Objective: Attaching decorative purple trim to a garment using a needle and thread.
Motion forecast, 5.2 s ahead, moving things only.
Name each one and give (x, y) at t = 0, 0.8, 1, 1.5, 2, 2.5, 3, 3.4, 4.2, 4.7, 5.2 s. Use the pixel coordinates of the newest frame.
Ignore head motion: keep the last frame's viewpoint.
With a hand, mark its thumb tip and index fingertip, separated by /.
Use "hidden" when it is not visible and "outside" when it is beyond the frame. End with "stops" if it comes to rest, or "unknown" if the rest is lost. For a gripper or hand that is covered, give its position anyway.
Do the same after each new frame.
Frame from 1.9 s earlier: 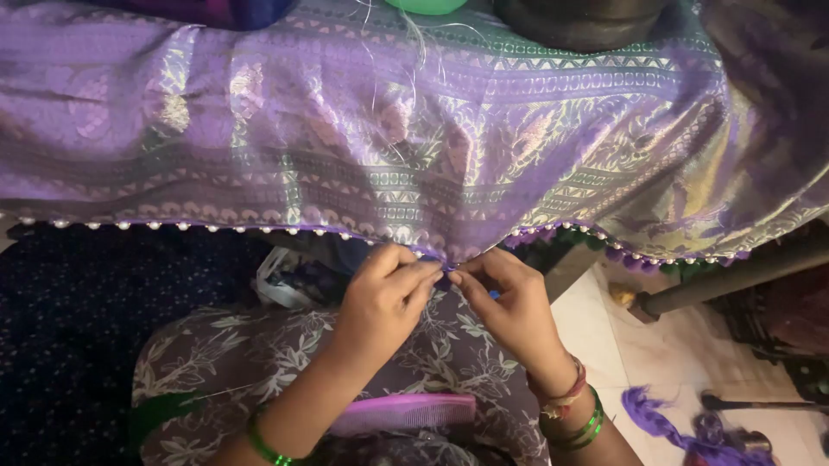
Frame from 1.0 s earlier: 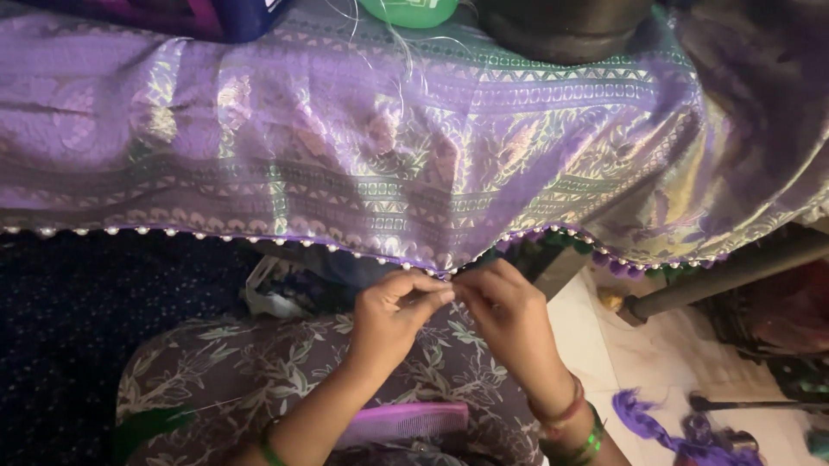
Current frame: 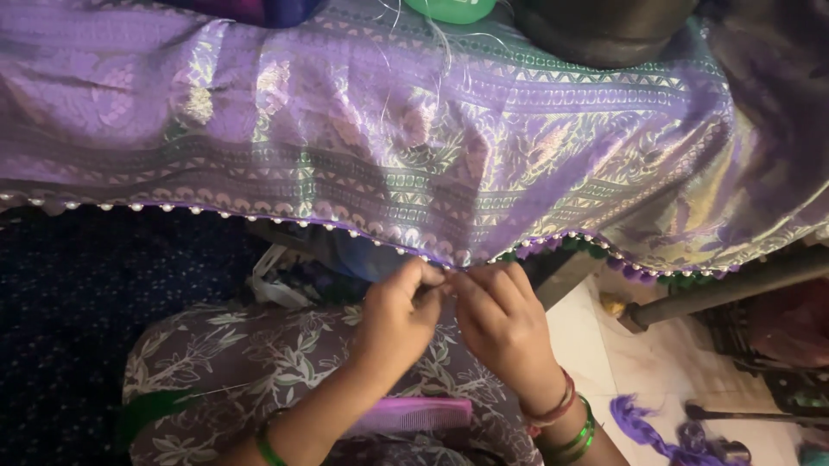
left hand: (445, 289)/(440, 282) (446, 302)/(447, 293) (460, 306)/(454, 293) (442, 277)/(474, 253) (445, 272)/(436, 268) (448, 278)/(444, 277) (449, 279)/(447, 273) (438, 276)/(443, 273) (448, 284)/(444, 277) (450, 288)/(450, 280) (454, 295)/(453, 284)
right hand: (465, 295)/(454, 273) (485, 265)/(480, 258) (478, 276)/(482, 266) (480, 296)/(481, 288) (492, 295)/(468, 271) (481, 290)/(474, 278) (473, 271)/(468, 254) (458, 287)/(450, 266) (468, 295)/(463, 275) (485, 301)/(489, 285) (467, 311)/(478, 285)

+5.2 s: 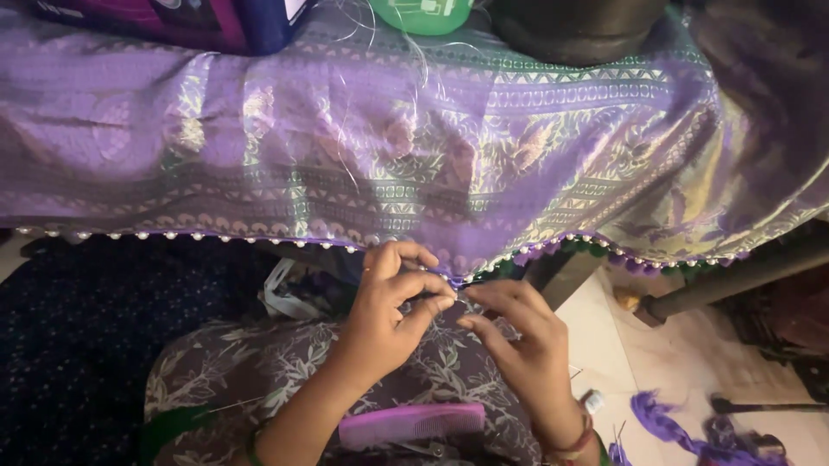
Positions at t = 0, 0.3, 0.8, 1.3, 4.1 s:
left hand: (450, 303)/(448, 293) (455, 305)/(453, 295) (450, 299)/(447, 293) (455, 304)/(453, 292) (424, 272)/(418, 277)
right hand: (465, 319)/(474, 293) (468, 305)/(472, 297) (517, 318)/(516, 313) (461, 317)/(469, 290) (556, 455)/(551, 448)

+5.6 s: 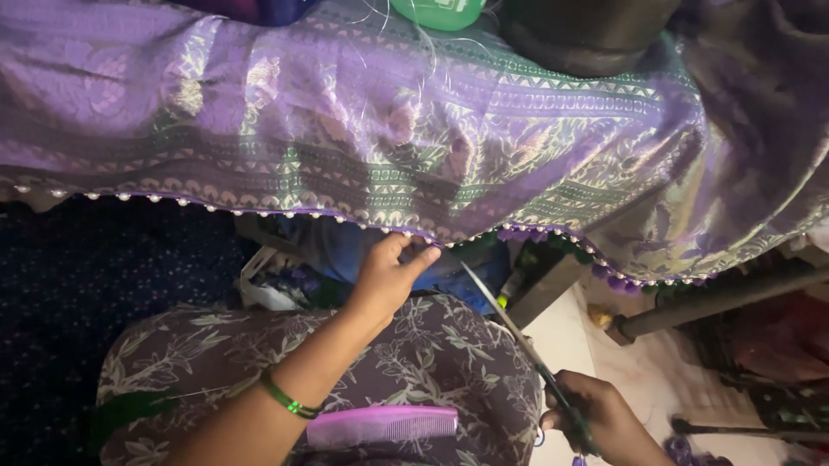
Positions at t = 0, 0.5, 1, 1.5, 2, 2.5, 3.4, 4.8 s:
purple saree with beaded edge: (417, 136) (413, 138) (419, 142) (424, 145) (417, 155) stops
black-handled scissors: (534, 356) (562, 335) (531, 319) (501, 297) (501, 325) hidden hidden (449, 448)
short purple thread tuft with needle: hidden hidden hidden hidden hidden hidden (338, 308) (499, 359)
left hand: (437, 254)/(435, 248) (441, 254)/(449, 257) (433, 280)/(443, 282) (432, 285)/(442, 282) (427, 301)/(430, 300) (321, 289)/(319, 287) (329, 305)/(338, 306) (404, 325)/(397, 327)
right hand: (544, 422)/(551, 410) (578, 398)/(596, 365) (547, 379)/(567, 333) (517, 362)/(535, 310) (516, 371)/(533, 344) (485, 455)/(470, 440) (343, 328)/(345, 329) (507, 388)/(506, 381)

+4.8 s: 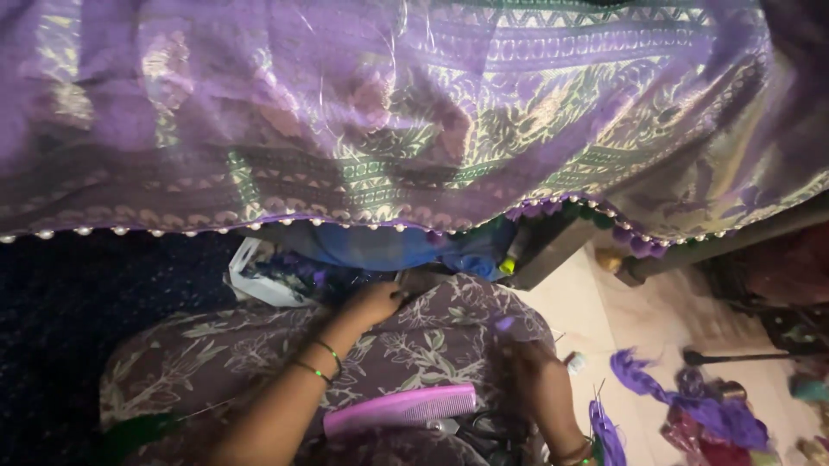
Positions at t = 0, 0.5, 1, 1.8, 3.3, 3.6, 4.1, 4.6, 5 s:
purple saree with beaded edge: (408, 116) (385, 110) (375, 110) (370, 110) (401, 130) stops
short purple thread tuft with needle: (505, 326) (468, 338) stops
left hand: (404, 296)/(397, 297) (406, 245)/(411, 225) (415, 267)/(417, 249) (375, 238)/(393, 251) (92, 339)/(101, 322) (167, 331)/(171, 321) outside/(475, 399) (384, 387)/(393, 323) (369, 374)/(387, 359)
right hand: (516, 355)/(514, 347) (458, 423)/(442, 408) (460, 290)/(467, 256) (531, 275)/(485, 277) (477, 289)/(462, 295) (525, 288)/(509, 290) (414, 445)/(399, 415) (512, 369)/(516, 340) (521, 375)/(512, 337)

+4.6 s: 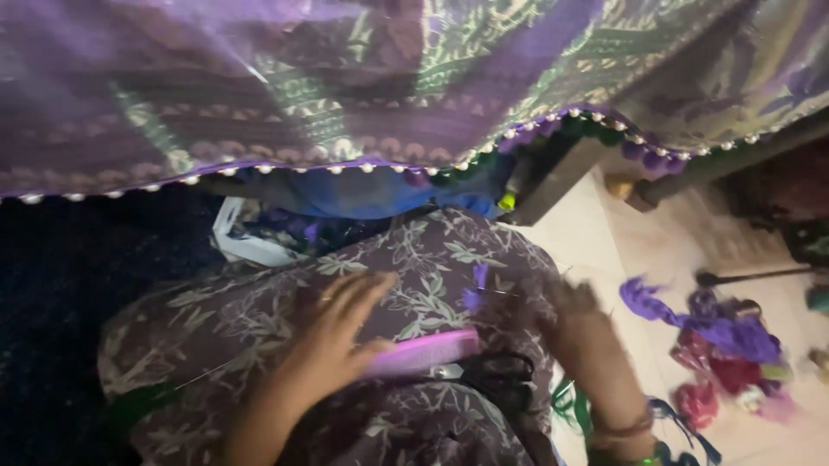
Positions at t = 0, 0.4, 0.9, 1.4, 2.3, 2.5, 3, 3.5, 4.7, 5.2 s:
long purple thread bundle: (624, 354) (624, 354) (624, 354) (621, 357) (401, 382) (417, 409) (540, 439) hidden hidden hidden
left hand: (397, 344)/(400, 278) (381, 333)/(398, 318) (380, 324)/(390, 298) (368, 327)/(374, 295) (421, 356)/(406, 347) (392, 351)/(373, 353) (439, 298)/(449, 270) (503, 258)/(515, 236) (504, 297)/(507, 261) (459, 308)/(457, 324)
right hand: (529, 318)/(532, 288) (539, 322)/(527, 284) (614, 299)/(616, 297) (635, 316)/(639, 320) (486, 303)/(485, 302) (647, 234)/(637, 247) (526, 271)/(534, 256) (544, 229)/(552, 212) (509, 239)/(519, 224) outside

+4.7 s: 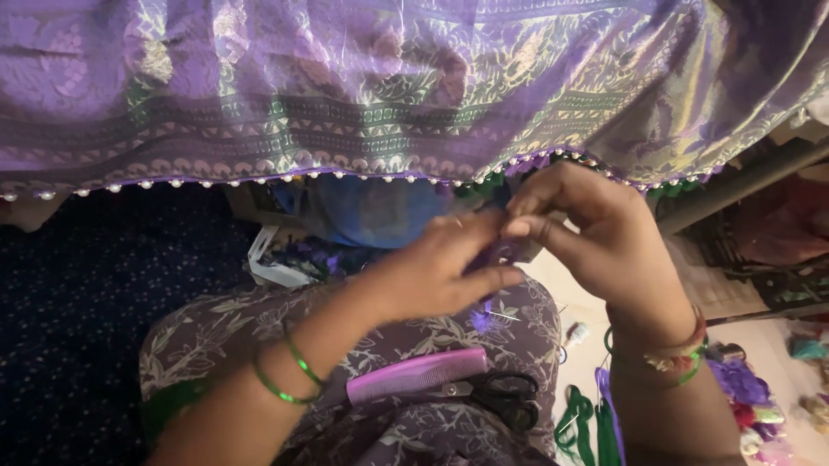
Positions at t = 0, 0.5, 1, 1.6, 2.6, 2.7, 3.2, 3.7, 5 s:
pink comb: (417, 373) (417, 373) (417, 373) (420, 370) (579, 313) (579, 310) (602, 302) (528, 303) (418, 361)
long purple thread bundle: (499, 256) (607, 217) (519, 264) (467, 273) (532, 314) (533, 314) (521, 315) (507, 310) (406, 282)
left hand: (513, 276)/(514, 250) (473, 305)/(470, 321) (475, 289)/(476, 258) (466, 241)/(474, 231) (486, 337)/(487, 342) (485, 335)/(485, 339) (467, 330)/(467, 336) (454, 323)/(456, 327) (415, 306)/(415, 298)
right hand: (516, 225)/(523, 214) (825, 143)/(801, 122) (486, 268)/(497, 255) (468, 343)/(460, 324) (591, 339)/(597, 332) (588, 336)/(597, 329) (592, 333)/(594, 330) (555, 342)/(564, 327) (467, 329)/(451, 306)

